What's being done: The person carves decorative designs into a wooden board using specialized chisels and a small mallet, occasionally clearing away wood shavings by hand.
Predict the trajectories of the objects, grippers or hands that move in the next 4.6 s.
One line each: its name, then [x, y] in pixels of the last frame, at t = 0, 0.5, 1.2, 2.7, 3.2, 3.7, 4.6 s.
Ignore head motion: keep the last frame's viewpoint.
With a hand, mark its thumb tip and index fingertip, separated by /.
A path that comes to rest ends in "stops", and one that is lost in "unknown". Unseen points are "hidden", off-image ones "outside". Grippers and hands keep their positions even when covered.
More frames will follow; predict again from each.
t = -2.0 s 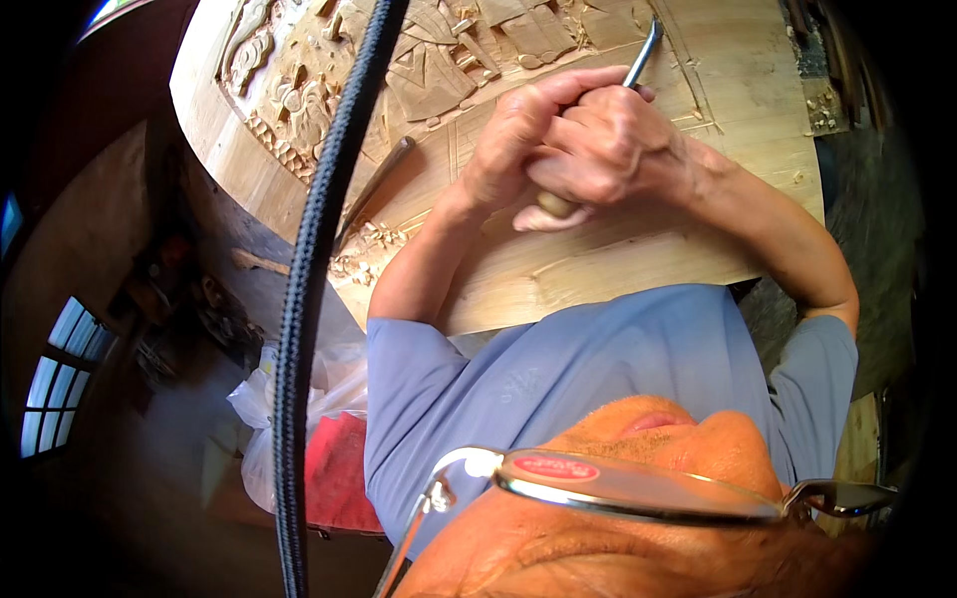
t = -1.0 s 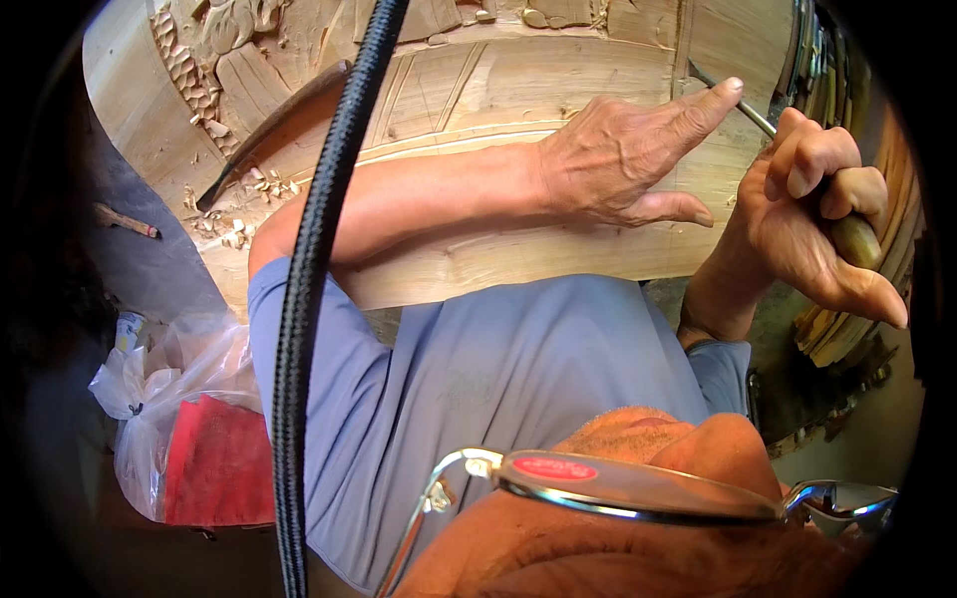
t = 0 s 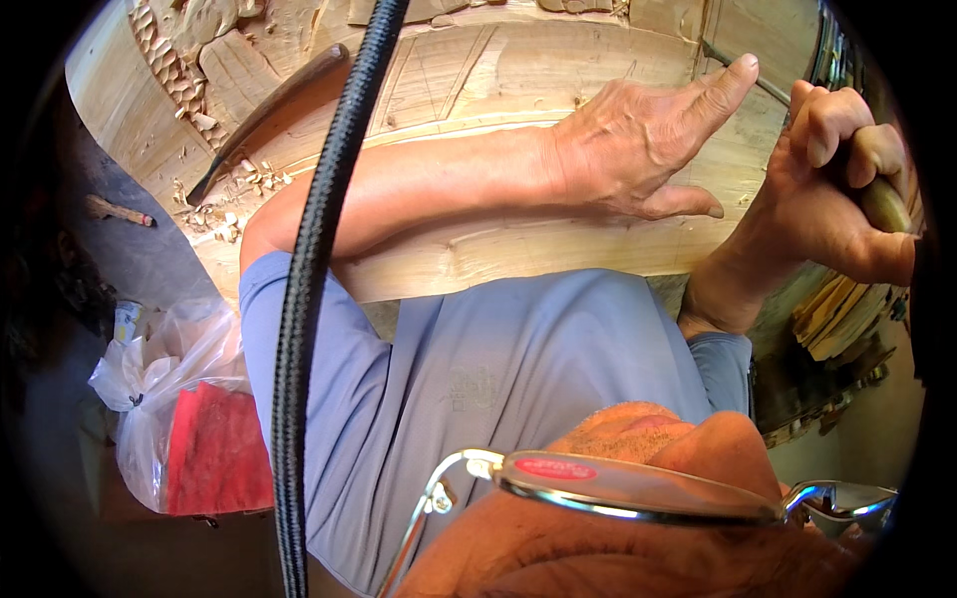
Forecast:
wood-handled chisel with flared steel blade: [819, 130] [822, 159] [826, 301] hidden hidden [820, 195] [635, 178]
left hand: [707, 215]/[743, 57] [713, 221]/[767, 82] [648, 304]/[682, 232] [615, 198]/[618, 183] [583, 218]/[585, 138] [306, 183]/[254, 166] [620, 151]/[647, 145]

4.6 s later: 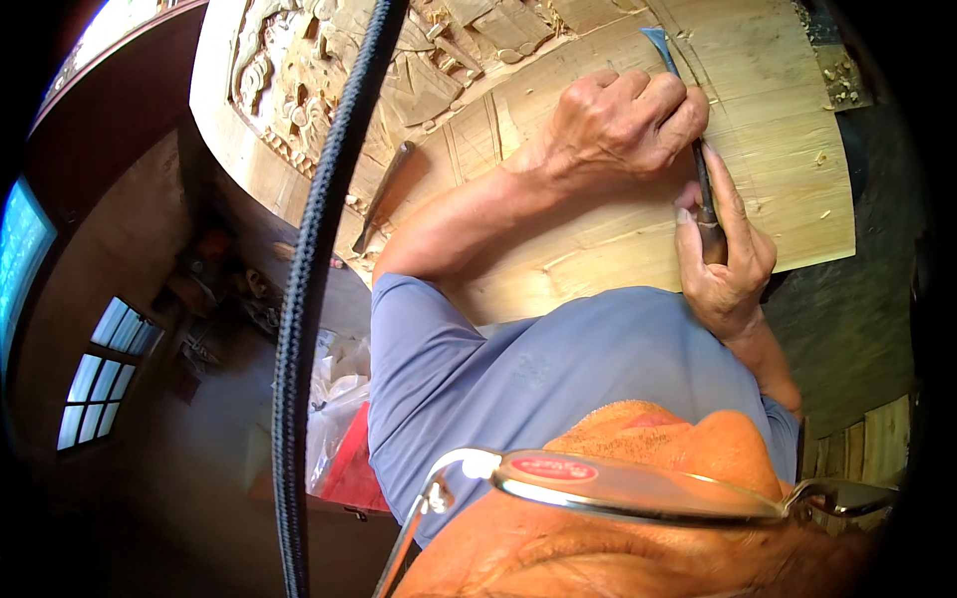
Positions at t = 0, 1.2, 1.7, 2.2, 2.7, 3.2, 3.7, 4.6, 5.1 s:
wood-handled chisel with flared steel blade: [695, 147] [638, 120] [642, 119] [642, 118] [669, 173] [699, 201] [640, 17] [635, 26] [634, 27]
left hand: [672, 121]/[691, 102] [620, 103]/[616, 91] [624, 95]/[619, 84] [625, 104]/[626, 87] [668, 125]/[680, 110] [716, 191]/[728, 119] [600, 129]/[640, 11] [726, 132]/[667, 10] [730, 131]/[661, 14]
right hand: [693, 207]/[709, 148] [659, 176]/[645, 118] [662, 176]/[645, 114] [661, 178]/[647, 121] [649, 222]/[648, 186] [663, 215]/[660, 148] [545, 32]/outside [529, 25]/outside [534, 44]/outside

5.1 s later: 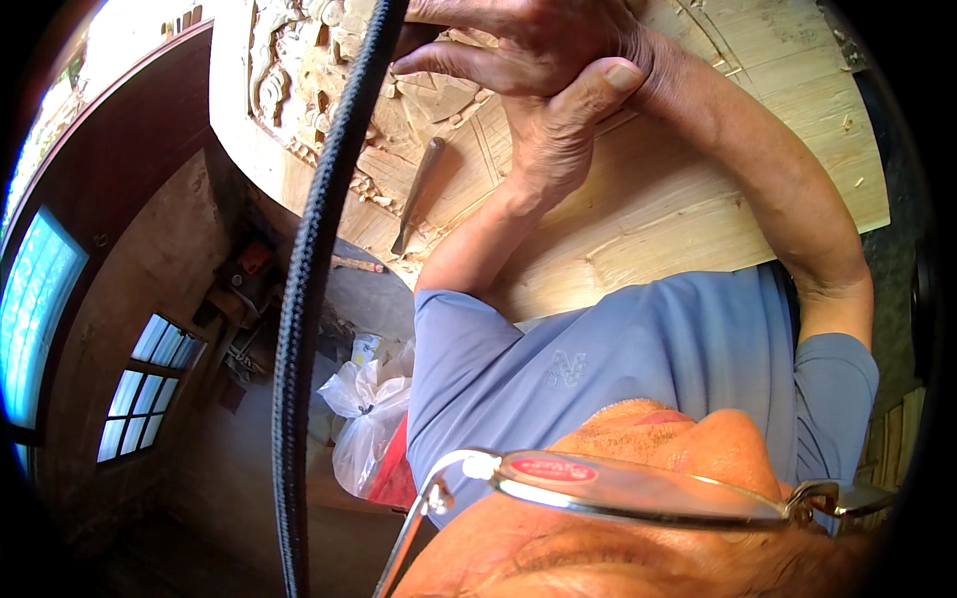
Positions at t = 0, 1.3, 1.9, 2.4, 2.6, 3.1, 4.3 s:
left hand: [650, 91]/outside [689, 131]/outside [676, 113]/outside [678, 80]/outside [676, 109]/outside [632, 122]/outside [643, 138]/outside
right hand: [423, 59]/[389, 12] [414, 69]/[398, 22] [409, 63]/[400, 8] [413, 41]/outside [416, 59]/[403, 16] [414, 80]/[400, 31] [414, 73]/[402, 18]

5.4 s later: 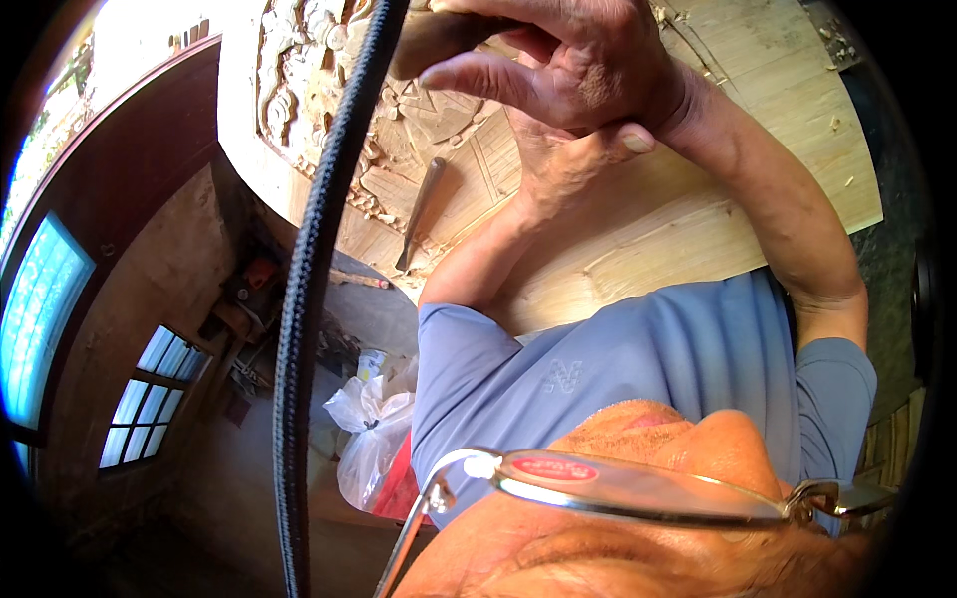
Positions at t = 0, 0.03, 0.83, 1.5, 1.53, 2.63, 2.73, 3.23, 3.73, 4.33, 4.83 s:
wood-handled chisel with flared steel blade: [516, 28] [514, 28] [525, 41] [523, 20] [522, 20] [530, 12] [537, 17] [518, 29] [519, 21] [519, 17] [521, 38]
left hand: [646, 150]/[570, 17] [646, 151]/[574, 18] [630, 135]/[549, 24] [634, 107]/[588, 34] [632, 106]/[588, 34] [632, 95]/[598, 33] [639, 100]/[614, 44] [632, 119]/[573, 31] [645, 117]/[585, 27] [637, 106]/[583, 19] [637, 130]/[562, 27]
right hand: [435, 89]/[422, 40] [435, 89]/[420, 38] [436, 101]/[424, 60] [423, 62]/[410, 24] [422, 63]/[410, 24] [426, 34]/outside [451, 35]/outside [430, 71]/[414, 31] [430, 64]/[411, 12] [427, 51]/[417, 6] [444, 86]/[405, 24]

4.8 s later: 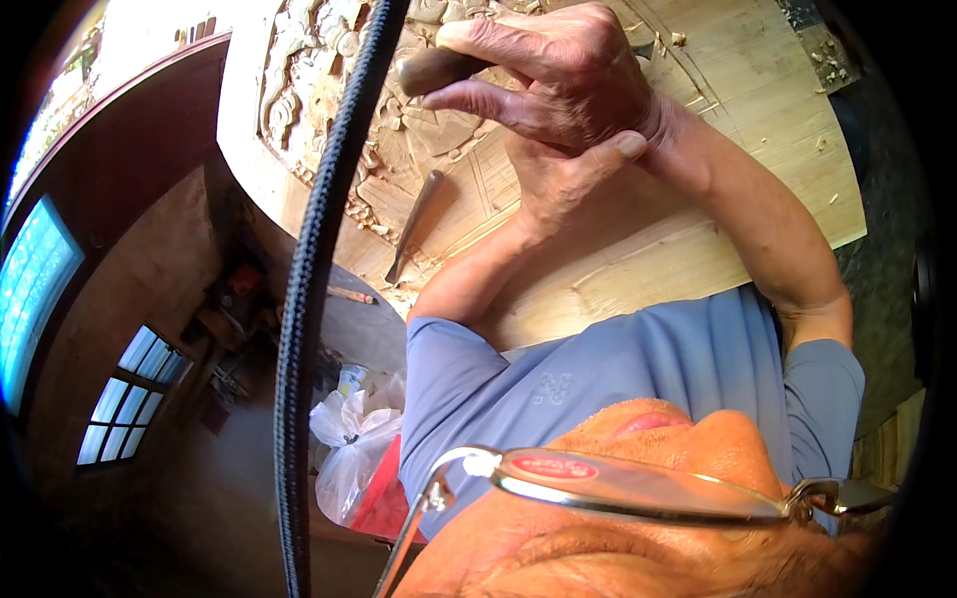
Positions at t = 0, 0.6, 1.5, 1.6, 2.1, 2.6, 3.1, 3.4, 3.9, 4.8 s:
right hand: [456, 99]/[425, 35] [452, 92]/[436, 32] [455, 95]/[442, 45] [451, 92]/[434, 37] [463, 78]/[451, 27] [456, 114]/[446, 77] [455, 102]/[452, 54] [455, 105]/[450, 47] [460, 115]/[449, 75] [462, 105]/[456, 58]

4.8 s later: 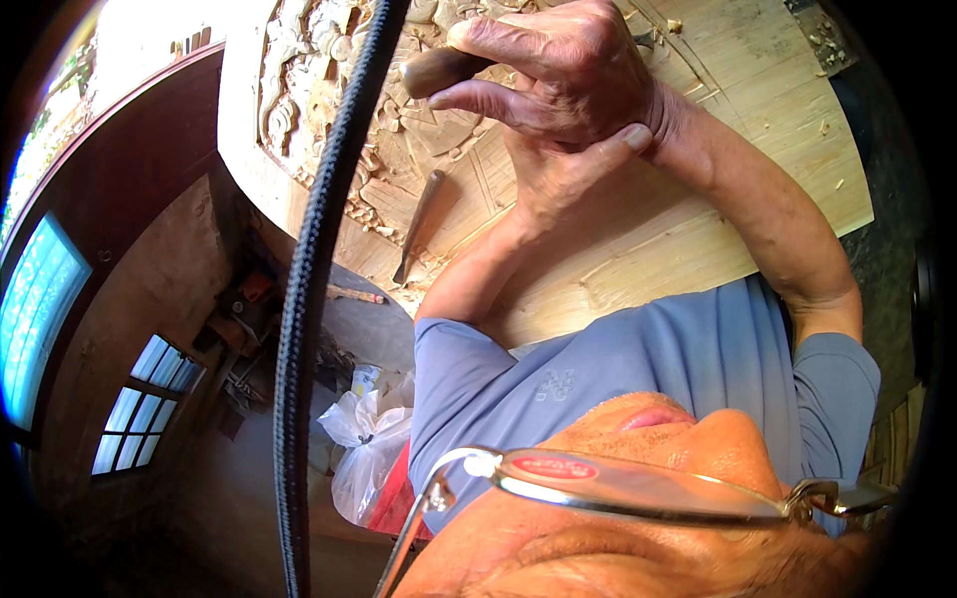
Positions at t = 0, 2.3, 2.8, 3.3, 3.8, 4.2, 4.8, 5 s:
wood-handled chisel with flared steel blade: [531, 55] hidden hidden hidden hidden outside outside outside
left hand: [634, 146]/[566, 48] [759, 225]/[771, 194] [795, 225]/[775, 74] [796, 203]/[742, 52] [805, 203]/[717, 20] [801, 191]/[689, 9] [799, 176]/[676, 2] [798, 178]/[674, 2]

